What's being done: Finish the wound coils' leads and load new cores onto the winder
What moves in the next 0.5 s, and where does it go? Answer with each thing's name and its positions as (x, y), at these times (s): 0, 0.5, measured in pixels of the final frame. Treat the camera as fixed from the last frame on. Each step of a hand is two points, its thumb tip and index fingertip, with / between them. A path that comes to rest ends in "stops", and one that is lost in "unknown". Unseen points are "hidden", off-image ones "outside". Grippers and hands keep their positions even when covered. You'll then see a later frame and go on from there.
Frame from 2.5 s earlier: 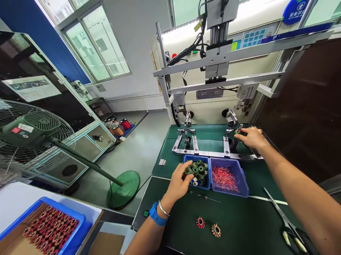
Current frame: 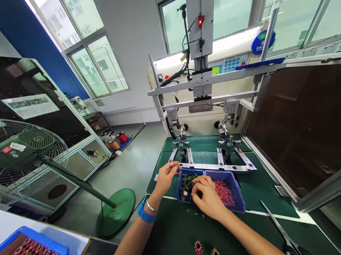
left hand: (177, 163)/(179, 162) (183, 136)/(181, 137)

